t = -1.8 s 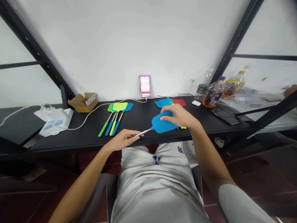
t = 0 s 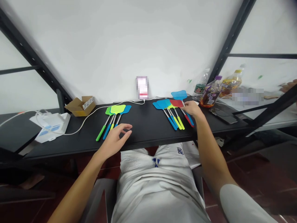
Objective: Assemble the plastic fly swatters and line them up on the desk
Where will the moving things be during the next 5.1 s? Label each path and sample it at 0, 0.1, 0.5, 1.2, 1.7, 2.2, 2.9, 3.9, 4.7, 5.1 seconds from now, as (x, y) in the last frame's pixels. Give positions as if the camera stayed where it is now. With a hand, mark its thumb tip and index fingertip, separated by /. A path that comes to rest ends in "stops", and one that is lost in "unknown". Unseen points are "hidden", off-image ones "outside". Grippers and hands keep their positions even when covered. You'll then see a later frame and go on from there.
blue fly swatter head: hidden (178, 96) (175, 100) (173, 102) stops
metal swatter handle with blue grip: hidden (187, 112) (182, 114) (183, 117) (185, 118) stops
blue fly swatter head: (127, 108) (127, 108) (127, 108) (127, 108) (129, 108) (157, 105) (155, 121) (151, 124) (152, 118) (152, 118)
blue swatter handle grip: (116, 125) (116, 125) (116, 126) (116, 127) (117, 126) (127, 128) hidden (101, 153) hidden hidden
silver metal rod: (119, 119) (119, 119) (119, 119) (118, 119) (121, 119) (139, 118) (138, 136) (132, 137) (134, 132) hidden
left hand: (132, 132)/(133, 127) (131, 131)/(132, 128) (129, 130)/(129, 126) (117, 129)/(115, 129) (116, 128)/(115, 130) (127, 130)/(128, 129) (138, 140)/(141, 138) (137, 136)/(130, 144) (135, 133)/(123, 141) (136, 133)/(124, 141)

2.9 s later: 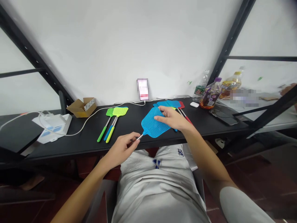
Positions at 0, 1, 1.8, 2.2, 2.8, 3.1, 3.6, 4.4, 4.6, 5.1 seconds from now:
blue swatter handle grip: hidden (103, 153) hidden hidden hidden hidden hidden (136, 139) (140, 136) (140, 135)
silver metal rod: (139, 138) (133, 138) (135, 133) hidden hidden hidden (136, 133) (148, 129) (155, 123) (171, 115)
left hand: (139, 141)/(142, 139) (138, 137)/(131, 145) (136, 134)/(125, 142) (137, 134)/(125, 142) (138, 135)/(126, 143) (139, 135)/(126, 143) (137, 135)/(130, 146) (141, 139)/(135, 147) stops
right hand: (154, 118)/(154, 117) (162, 126)/(162, 128) (161, 111)/(155, 115) (157, 119)/(156, 117) (158, 120)/(158, 117) (158, 120)/(160, 117) (144, 125)/(147, 128) (154, 119)/(160, 127) (162, 113)/(168, 122) (185, 98)/(186, 110)

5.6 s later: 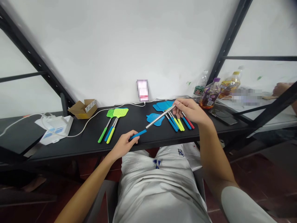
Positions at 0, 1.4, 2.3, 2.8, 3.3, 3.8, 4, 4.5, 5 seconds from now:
blue fly swatter head: (155, 119) (155, 119) (149, 125) (154, 129) (168, 115) (167, 119) (166, 121) stops
blue swatter handle grip: (138, 134) (135, 134) (123, 132) (131, 134) (133, 137) stops
silver metal rod: (161, 116) (147, 123) (123, 114) (138, 123) (146, 127) (146, 131) stops
left hand: (139, 137)/(138, 141) (138, 136)/(138, 138) (129, 132)/(127, 127) (135, 134)/(136, 133) (139, 137)/(141, 138) (139, 140)/(142, 140) stops
right hand: (174, 102)/(175, 112) (152, 119)/(153, 122) (155, 147)/(151, 133) (159, 127)/(159, 129) (173, 108)/(170, 108) (171, 110)/(168, 110) (170, 111)/(168, 111) (168, 111)/(166, 111) (163, 111)/(162, 109)

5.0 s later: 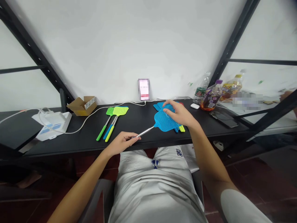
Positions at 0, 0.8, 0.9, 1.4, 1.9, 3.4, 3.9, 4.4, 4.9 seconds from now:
blue fly swatter head: (167, 120) (164, 118) (162, 114) (153, 103) (181, 84) (173, 105) stops
blue swatter handle grip: (132, 138) (132, 138) (132, 137) (125, 145) (148, 118) (182, 124) (182, 124) (185, 125) (186, 125)
silver metal rod: (146, 131) (144, 131) (144, 129) (137, 127) (163, 103) (177, 116) (177, 115) hidden hidden
yellow-green swatter handle grip: (109, 134) (109, 134) (109, 134) (109, 134) (109, 134) (109, 134) (109, 134) (111, 131) (112, 128)
left hand: (139, 138)/(141, 140) (138, 138)/(139, 142) (137, 136)/(139, 140) (136, 135)/(135, 138) (136, 135)/(135, 139) (136, 134)/(136, 140) (136, 135)/(136, 140) (122, 126)/(122, 128) (115, 128)/(111, 129)
right hand: (165, 110)/(163, 108) (161, 108)/(162, 105) (165, 102)/(164, 103) (136, 126)/(137, 130) (161, 100)/(160, 107) (175, 114)/(177, 114) stops

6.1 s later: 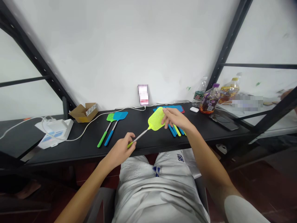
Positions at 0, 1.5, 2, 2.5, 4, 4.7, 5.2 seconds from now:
yellow-green fly swatter head: (157, 119) (147, 128) (149, 128) (153, 124) (146, 132) stops
yellow-green swatter handle grip: (130, 145) hidden (105, 161) (104, 162) (103, 163) (119, 153) (128, 146)
silver metal rod: (141, 135) (133, 140) (134, 142) (131, 143) (133, 142) (134, 142) (136, 139)
left hand: (135, 142)/(135, 141) (136, 139)/(128, 147) (138, 140)/(129, 148) (138, 139)/(127, 147) (137, 143)/(129, 149) stops
right hand: (161, 109)/(161, 116) (152, 115)/(152, 125) (155, 125)/(154, 124) (157, 121)/(158, 121) (137, 141)/(137, 143) (142, 137)/(145, 141) (147, 133)/(151, 138)

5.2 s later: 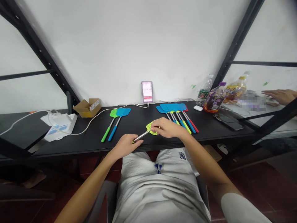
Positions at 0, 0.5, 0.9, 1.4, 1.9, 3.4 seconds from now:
silver metal rod: (142, 135) (145, 133) (144, 132) (145, 135) (165, 117) (177, 119)
right hand: (152, 129)/(156, 134) (156, 126)/(160, 131) (152, 128)/(152, 127) (150, 132)/(154, 136) (173, 111)/(174, 116) (184, 96)/(187, 108)

